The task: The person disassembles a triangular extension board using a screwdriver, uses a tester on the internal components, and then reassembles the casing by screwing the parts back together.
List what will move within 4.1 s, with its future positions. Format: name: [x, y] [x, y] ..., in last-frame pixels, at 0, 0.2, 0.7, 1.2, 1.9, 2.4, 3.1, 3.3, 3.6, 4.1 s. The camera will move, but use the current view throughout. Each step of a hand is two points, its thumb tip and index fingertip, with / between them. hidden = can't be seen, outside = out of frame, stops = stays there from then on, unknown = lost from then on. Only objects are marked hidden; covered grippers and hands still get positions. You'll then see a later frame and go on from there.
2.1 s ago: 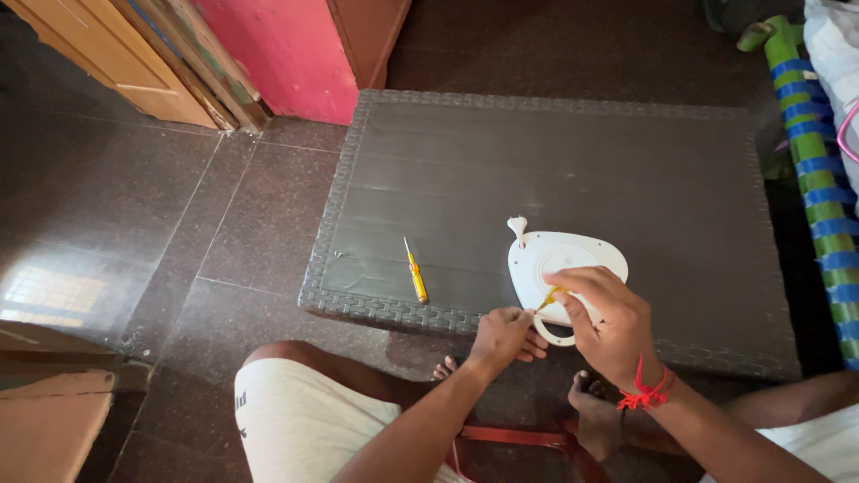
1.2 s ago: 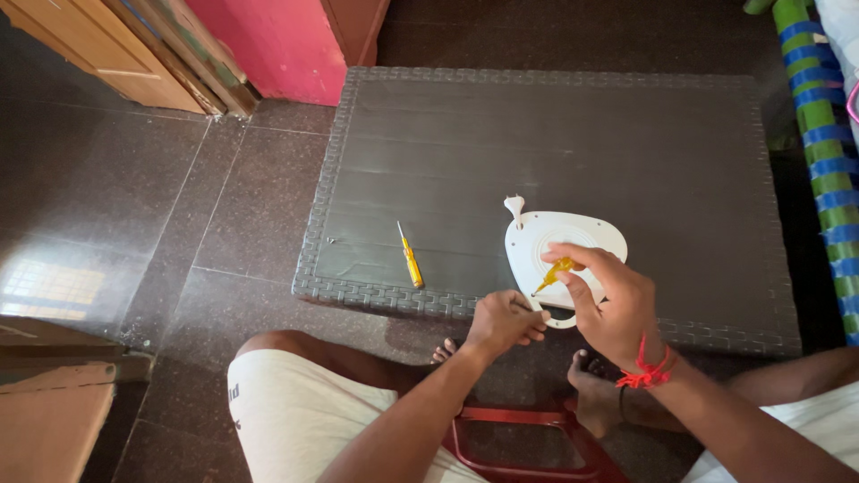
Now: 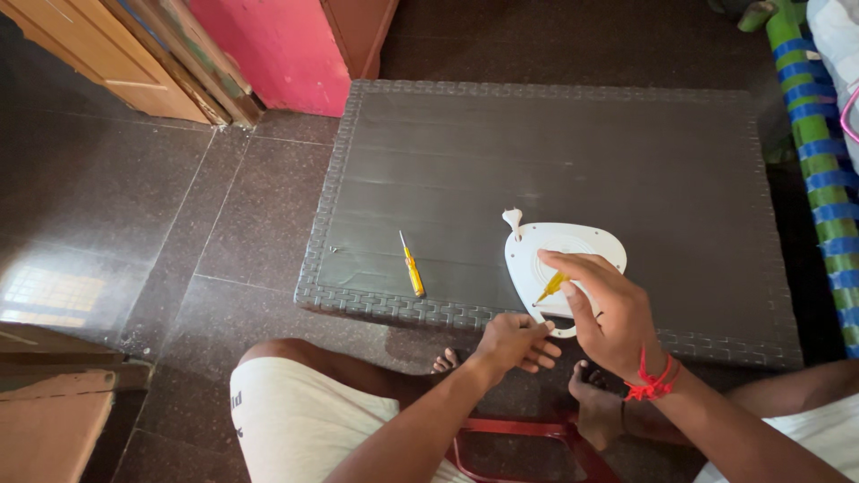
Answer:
long yellow screwdriver: [553, 284] [549, 289] [549, 289] [547, 288] [554, 286] [559, 285] [557, 293] [562, 283] [622, 260] [655, 266]
left hand: [550, 323]/[548, 339] [548, 322]/[548, 339] [551, 323]/[547, 339] [549, 322]/[546, 338] [552, 324]/[548, 340] [553, 327]/[548, 342] [552, 329]/[549, 341] [553, 329]/[550, 340] [522, 313]/[519, 321] [545, 297]/[492, 244]
right hand: [566, 285]/[546, 258] [548, 299]/[538, 272] [548, 294]/[538, 270] [552, 292]/[539, 272] [560, 287]/[553, 263] [576, 279]/[558, 253] [558, 294]/[549, 268] [576, 276]/[562, 255] [638, 236]/[635, 216] [677, 237]/[689, 216]

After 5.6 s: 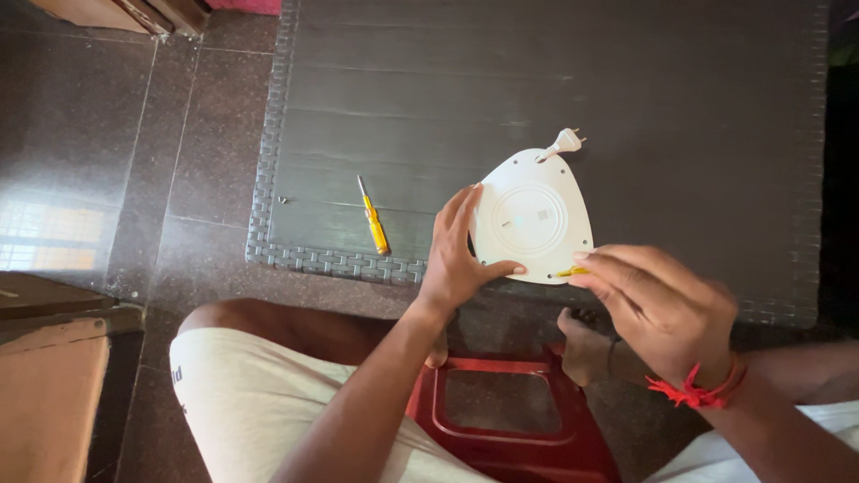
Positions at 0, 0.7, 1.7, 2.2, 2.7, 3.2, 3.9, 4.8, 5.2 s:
long yellow screwdriver: [573, 272] [572, 275] [562, 300] [558, 308] [554, 308] [557, 308] [554, 307] [576, 287] [570, 280]
right hand: [575, 278]/[583, 255] [578, 281]/[581, 256] [574, 302]/[554, 284] [565, 316]/[545, 291] [573, 307]/[547, 291] [567, 309]/[547, 285] [537, 319]/[551, 298] [583, 291]/[567, 262] [578, 283]/[569, 258]

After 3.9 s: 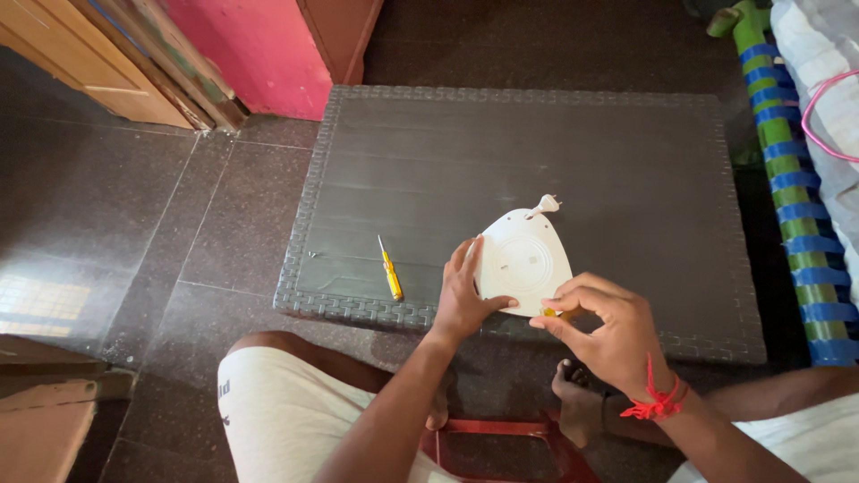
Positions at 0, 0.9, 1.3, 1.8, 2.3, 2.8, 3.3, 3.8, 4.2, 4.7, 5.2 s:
long yellow screwdriver: [550, 311] [565, 293] [561, 293] [559, 295] [560, 292] [559, 287] [561, 286] [562, 288] [563, 287] [564, 286] [565, 293]
right hand: [538, 321]/[547, 305] [571, 297]/[558, 273] [567, 295]/[559, 276] [561, 289]/[554, 272] [562, 296]/[550, 278] [568, 287]/[553, 268] [569, 285]/[553, 266] [573, 292]/[554, 274] [573, 288]/[561, 266] [569, 293]/[562, 267] [568, 294]/[560, 277]

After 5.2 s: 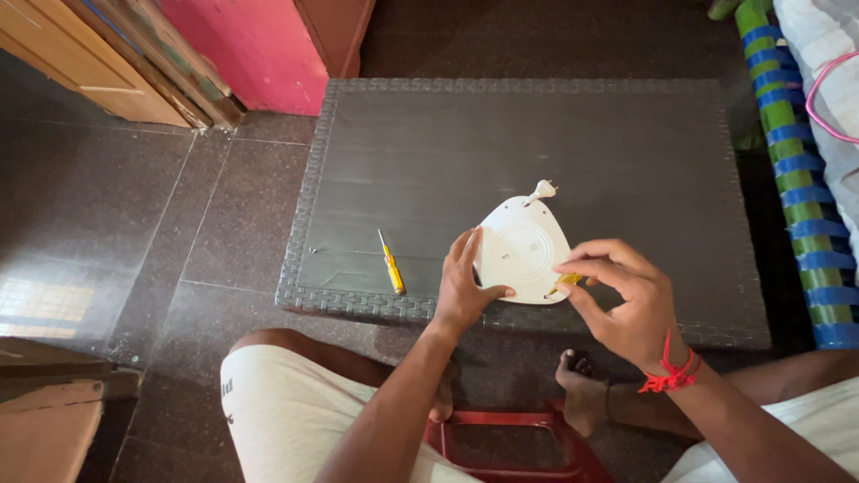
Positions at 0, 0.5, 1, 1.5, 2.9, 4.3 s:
white triangular extension board: [521, 252] [524, 253] [523, 253] [522, 253] [528, 264] [538, 257]
long yellow screwdriver: [566, 282] [569, 279] [566, 279] [566, 278] [590, 267] [568, 291]
left hand: [512, 294]/[478, 226] [514, 295]/[479, 227] [515, 295]/[479, 227] [512, 295]/[477, 228] [541, 329]/[520, 246] [533, 326]/[526, 245]
right hand: [569, 283]/[561, 265] [575, 272]/[572, 251] [577, 272]/[567, 254] [576, 278]/[564, 260] [607, 243]/[604, 232] [561, 298]/[567, 280]

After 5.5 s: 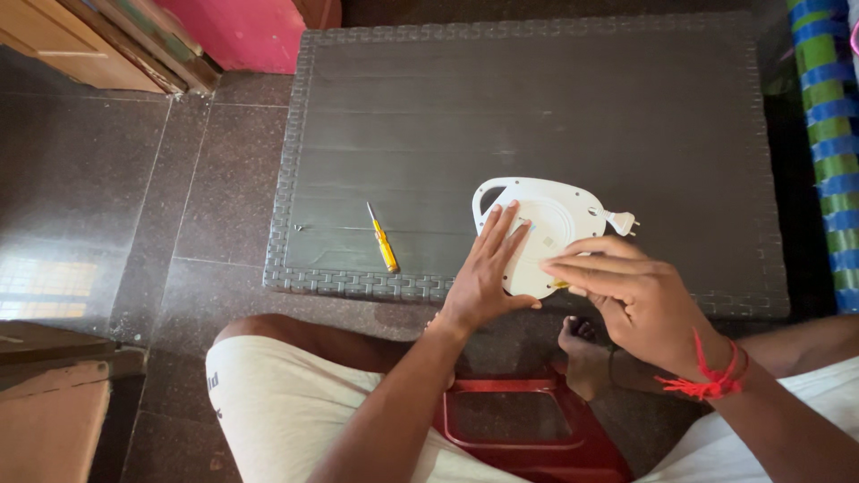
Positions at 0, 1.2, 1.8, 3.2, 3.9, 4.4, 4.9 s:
right hand: [581, 287]/[546, 268] [584, 272]/[553, 259] [577, 279]/[551, 270] [580, 275]/[567, 251] [579, 279]/[555, 263] [575, 275]/[565, 255] [579, 269]/[564, 250]

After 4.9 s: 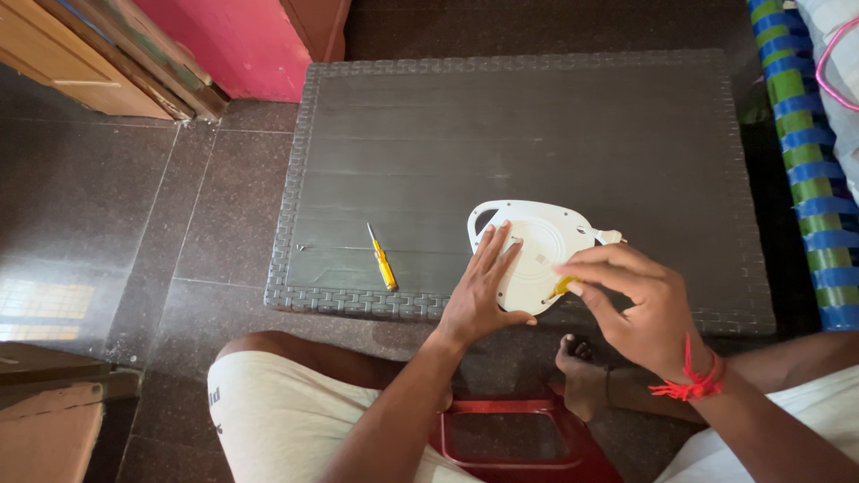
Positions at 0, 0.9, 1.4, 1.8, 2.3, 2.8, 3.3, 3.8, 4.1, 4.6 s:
long yellow screwdriver: [561, 287] [565, 286] [564, 282] [565, 284] [565, 284] [564, 286] [567, 284] [571, 283] [574, 280] [612, 283]
left hand: [531, 328]/[520, 240] [533, 328]/[513, 237] [533, 326]/[515, 236] [534, 326]/[515, 237] [535, 326]/[514, 237] [533, 326]/[514, 237] [534, 325]/[515, 237] [538, 320]/[518, 240] [544, 313]/[524, 243] [500, 293]/[513, 245]
right hand: [571, 285]/[557, 268] [578, 286]/[557, 264] [575, 285]/[555, 261] [582, 282]/[559, 263] [572, 289]/[557, 263] [566, 287]/[549, 260] [566, 292]/[555, 263] [565, 289]/[556, 255] [583, 275]/[568, 240] [624, 254]/[619, 233]

